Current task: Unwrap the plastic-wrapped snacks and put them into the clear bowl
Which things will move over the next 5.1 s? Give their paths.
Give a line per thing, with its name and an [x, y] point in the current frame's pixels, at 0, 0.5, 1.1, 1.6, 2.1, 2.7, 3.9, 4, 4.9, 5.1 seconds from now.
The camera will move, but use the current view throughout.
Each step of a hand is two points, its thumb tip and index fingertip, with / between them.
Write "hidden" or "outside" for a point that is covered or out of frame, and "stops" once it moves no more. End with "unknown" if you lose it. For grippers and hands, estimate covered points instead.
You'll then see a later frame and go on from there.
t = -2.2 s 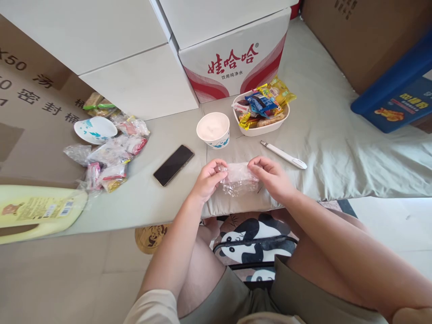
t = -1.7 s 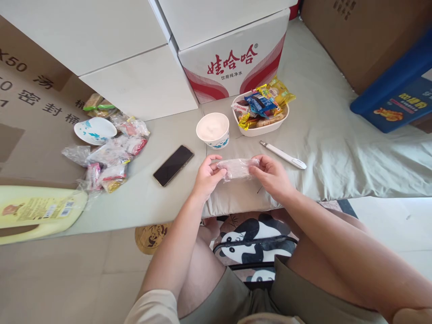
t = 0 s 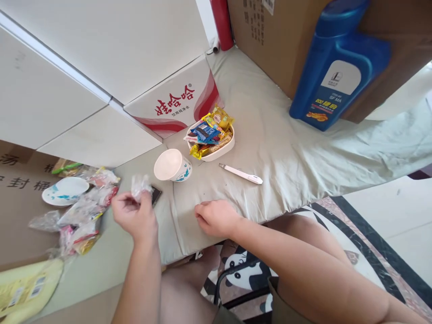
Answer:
small clear plastic wrap: [140, 186] [197, 135] hidden hidden hidden [198, 139] hidden hidden hidden hidden
white paper cup with blue print: [172, 167] [172, 167] [172, 167] [172, 167] [172, 167] [172, 167] [187, 167] [186, 166] [183, 169] [184, 154]
white tray of colorful snacks: [211, 137] [211, 137] [211, 137] [211, 137] [211, 137] [211, 137] [211, 137] [211, 137] [211, 139] [232, 138]
left hand: [145, 190]/[134, 195] [197, 143]/[195, 140] [209, 147]/[214, 149] [198, 148]/[197, 150] [198, 147]/[197, 148] [192, 141]/[189, 142] [183, 165]/[186, 164] [184, 163]/[185, 163] [184, 183]/[191, 181] [185, 168]/[193, 166]
right hand: [200, 218]/[199, 219] [198, 218]/[198, 217] [198, 223]/[197, 222] [201, 226]/[198, 224] [200, 226]/[198, 223] [200, 224]/[198, 222] [201, 223]/[201, 225] [201, 226]/[202, 227] [213, 157]/[212, 154] [241, 156]/[243, 154]

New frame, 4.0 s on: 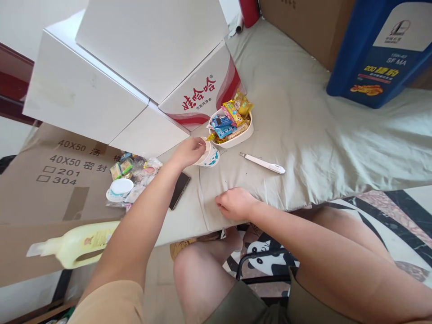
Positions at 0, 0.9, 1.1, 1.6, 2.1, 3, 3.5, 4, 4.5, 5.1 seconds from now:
white paper cup with blue print: [209, 154] [205, 157] [205, 144] [267, 76] [252, 74] hidden hidden hidden hidden hidden
white tray of colorful snacks: [231, 123] [231, 127] [251, 125] [302, 113] [268, 100] [213, 52] hidden hidden hidden hidden
white paper cup with blue print: [121, 189] [121, 189] [121, 189] [121, 189] [121, 189] [121, 189] [121, 189] [126, 199] [150, 162] [183, 160]
left hand: [206, 151]/[207, 151] [207, 169]/[213, 167] [207, 155]/[214, 153] [256, 99]/[262, 85] [222, 153]/[224, 143] [222, 165]/[226, 155] [204, 222]/[203, 230] [188, 208]/[192, 207] [183, 217]/[182, 224] [181, 218]/[178, 225]
right hand: [221, 206]/[222, 207] [233, 145]/[232, 141] [261, 143]/[264, 141] [319, 145]/[318, 142] [287, 131]/[283, 123] [281, 150]/[283, 135] [207, 170]/[213, 167] [100, 210]/[108, 204] [138, 186]/[147, 180] [149, 187]/[153, 178]

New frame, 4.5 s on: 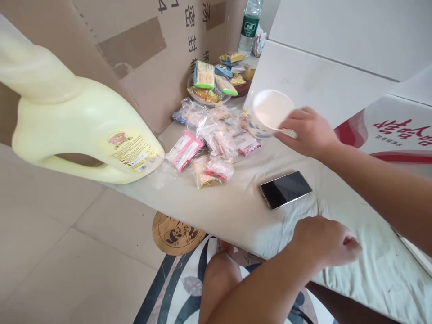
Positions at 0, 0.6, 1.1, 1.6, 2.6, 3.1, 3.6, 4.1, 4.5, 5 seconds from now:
white paper cup with blue print: [271, 113] [317, 157] [338, 155] stops
bundle of yellow and pink snacks: [251, 123] [251, 123] [250, 124] [377, 166] [378, 204] [368, 212] [388, 225] [390, 223] [392, 231] [390, 225]
large clear plastic wrap: [262, 124] [262, 124] [248, 114] [393, 145] [398, 203] [380, 217] [400, 229] [404, 227] [403, 234] [401, 228]
wrapped red and white snack packet: [247, 144] [247, 144] [248, 140] [396, 216] [406, 261] [382, 269] stops
left hand: [350, 247]/[339, 251] [345, 244]/[331, 249] [353, 235]/[347, 244] [348, 230]/[341, 240] [401, 208]/[384, 205] [378, 216]/[366, 196] [415, 239]/[394, 219] outside/[403, 227] [427, 245]/[408, 238] [411, 235]/[397, 220]
right hand: [275, 135]/[276, 135] [294, 153]/[293, 145] [246, 148]/[246, 127] [364, 210]/[389, 173] [423, 249]/[421, 218] [388, 236]/[381, 217] [396, 239]/[380, 230] [390, 231]/[390, 233] [403, 230]/[406, 210] [414, 234]/[390, 220]

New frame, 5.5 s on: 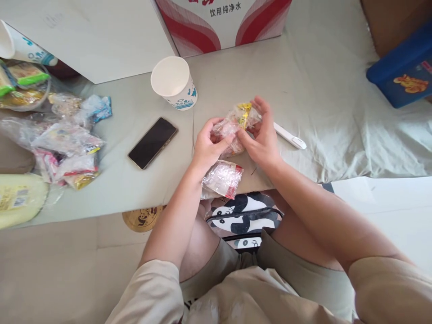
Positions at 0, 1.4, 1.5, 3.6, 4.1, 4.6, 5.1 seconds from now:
white paper cup with blue print: [24, 47] [24, 47] [24, 47] [24, 47] [24, 47] [8, 41] [152, 83]
bundle of yellow and pink snacks: [236, 126] [216, 123] [217, 123] [234, 138] stops
large clear plastic wrap: [234, 128] [215, 127] [215, 127] [232, 146] [206, 156] [165, 160] [178, 158]
white utility knife: [289, 136] [275, 128] [276, 126] [281, 116] stops
left hand: [237, 134]/[227, 120] [211, 118]/[210, 123] [211, 117]/[210, 123] [185, 130]/[179, 136] [159, 143]/[152, 160] [117, 151]/[110, 162] [130, 148]/[121, 162]
right hand: [236, 128]/[244, 103] [274, 130]/[275, 123] [274, 130]/[274, 126] [285, 127]/[286, 107] [149, 174]/[112, 175] [19, 92]/[43, 88] [138, 124]/[141, 133]

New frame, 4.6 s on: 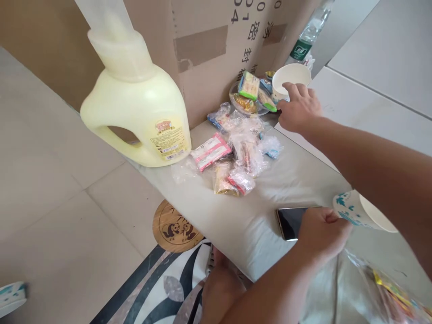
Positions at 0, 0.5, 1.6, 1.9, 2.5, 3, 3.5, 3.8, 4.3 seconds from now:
white paper cup with blue print: [290, 83] outside outside outside outside outside outside outside outside
bundle of yellow and pink snacks: [398, 293] [398, 293] [398, 293] [395, 292] outside outside outside outside [427, 278]
large clear plastic wrap: [378, 283] [410, 307] outside outside outside outside outside outside outside
left hand: [345, 231]/[326, 230] [366, 245]/[347, 248] [380, 272]/[375, 247] [392, 293]/[400, 276] [371, 267]/[384, 259] [373, 271]/[390, 271] [374, 276]/[394, 278] [376, 278]/[398, 282] [372, 275]/[391, 281]
right hand: [274, 107]/[280, 114] outside outside outside/[425, 303] outside outside outside outside outside

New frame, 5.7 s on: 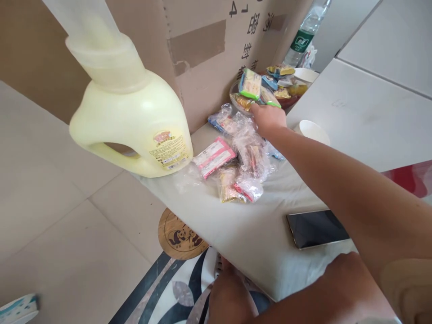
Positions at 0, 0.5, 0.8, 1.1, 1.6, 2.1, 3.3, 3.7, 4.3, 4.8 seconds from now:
large clear plastic wrap: hidden outside outside outside outside outside outside outside outside [415, 306]
clear plastic bowl: [252, 99] [334, 121] [392, 137] outside outside outside stops
bunch of green and yellow snack packets: [255, 91] [276, 111] [284, 119] stops

